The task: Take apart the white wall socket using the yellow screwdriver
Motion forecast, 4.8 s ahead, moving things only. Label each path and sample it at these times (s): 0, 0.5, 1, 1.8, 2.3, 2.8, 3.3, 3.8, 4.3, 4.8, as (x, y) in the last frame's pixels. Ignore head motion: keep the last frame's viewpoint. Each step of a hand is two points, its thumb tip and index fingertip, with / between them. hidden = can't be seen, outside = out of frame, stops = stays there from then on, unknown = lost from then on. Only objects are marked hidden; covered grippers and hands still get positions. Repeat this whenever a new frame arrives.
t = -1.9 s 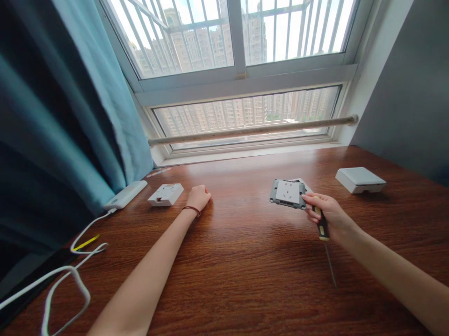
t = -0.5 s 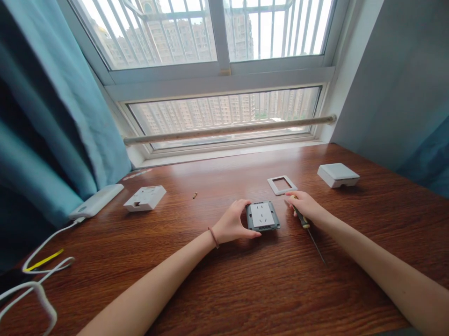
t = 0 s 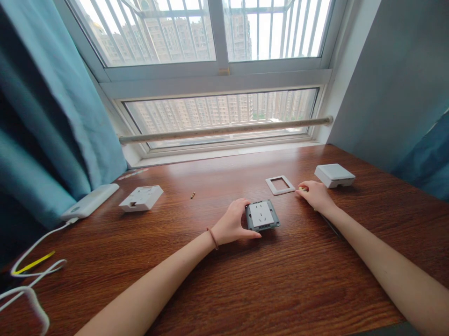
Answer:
white socket cover frame: (280, 185) (280, 185) (281, 184) (261, 202) (259, 205) (260, 204) (264, 210) stops
yellow and black screwdriver: (326, 219) hidden hidden (318, 205) stops
left hand: (259, 240)/(254, 204) (260, 239)/(255, 204) (261, 239)/(255, 203) (258, 227)/(246, 191) (255, 227)/(247, 193) (255, 230)/(248, 195) (256, 238)/(252, 198) (257, 240)/(254, 200) (257, 244)/(254, 200) (254, 209)/(250, 210)
right hand: (297, 191)/(298, 189) (299, 190)/(299, 186) (294, 193)/(283, 192) (275, 216)/(263, 214) (275, 220)/(260, 217) (274, 211)/(265, 207) (274, 202)/(270, 197) (272, 205)/(269, 200) (273, 206)/(269, 202) (270, 209)/(268, 210)

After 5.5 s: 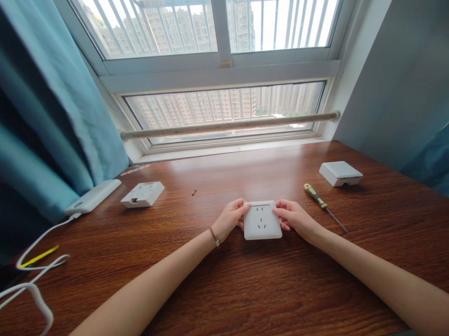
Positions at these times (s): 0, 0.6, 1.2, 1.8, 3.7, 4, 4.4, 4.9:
grey and white socket module: (262, 220) (263, 223) (262, 208) (246, 191) (178, 186) (178, 186) (178, 186) (175, 187)
white socket cover frame: (262, 219) (263, 223) (262, 208) (246, 191) (178, 185) (178, 185) (178, 185) (175, 186)
left hand: (254, 204)/(248, 211) (255, 206)/(248, 214) (253, 203)/(254, 206) (239, 196)/(240, 192) unknown
right hand: (271, 209)/(275, 212) (271, 207)/(277, 215) (273, 205)/(271, 210) stops

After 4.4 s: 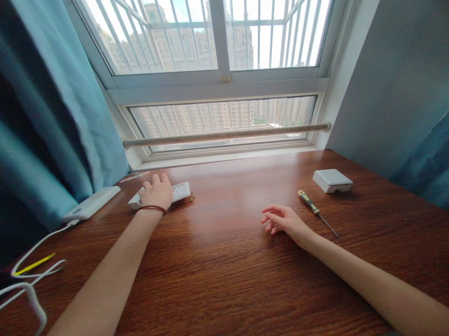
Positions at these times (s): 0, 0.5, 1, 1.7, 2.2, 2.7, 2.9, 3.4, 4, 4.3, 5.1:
white switch box: (333, 181) (333, 181) (333, 181) (333, 181) (330, 180) (334, 177) (322, 166) (259, 202) (250, 214) stops
white switch cover frame: (333, 177) (333, 177) (333, 177) (333, 177) (331, 176) (335, 173) (322, 162) (259, 198) (249, 210) stops
left hand: (172, 188)/(166, 179) (198, 198)/(196, 190) (189, 195)/(191, 195) (226, 207)/(232, 198) (316, 193)/(306, 182) (342, 172)/(333, 168) (329, 174)/(319, 166) (253, 221)/(249, 200) (248, 230)/(239, 211) (247, 230)/(237, 214) (249, 235)/(237, 217)
right hand: (264, 213)/(263, 213) (266, 212)/(264, 213) (266, 213)/(265, 213) (344, 169)/(346, 171) (342, 178)/(343, 177) (340, 176)/(337, 177) (331, 170)/(325, 169) (275, 206)/(266, 194) (265, 222)/(258, 207) (266, 224)/(259, 209) (267, 230)/(261, 211)

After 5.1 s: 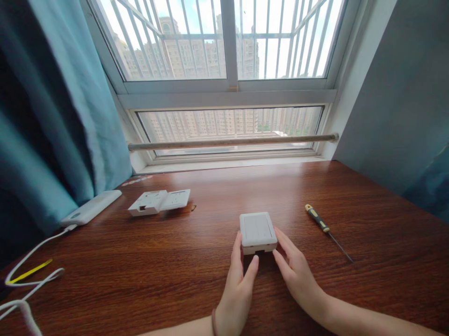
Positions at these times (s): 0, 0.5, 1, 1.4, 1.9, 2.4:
white switch cover frame: (257, 229) (260, 221) (273, 211) (288, 206) (288, 205) (292, 201)
left hand: (256, 256)/(242, 233) (258, 259)/(244, 229) (265, 269)/(253, 233) (266, 271)/(262, 237) (263, 267)/(261, 236) unknown
right hand: (275, 250)/(268, 227) (281, 240)/(275, 221) (289, 218)/(289, 209) (296, 211)/(298, 204) (296, 214)/(298, 206) (294, 211)/(293, 204)

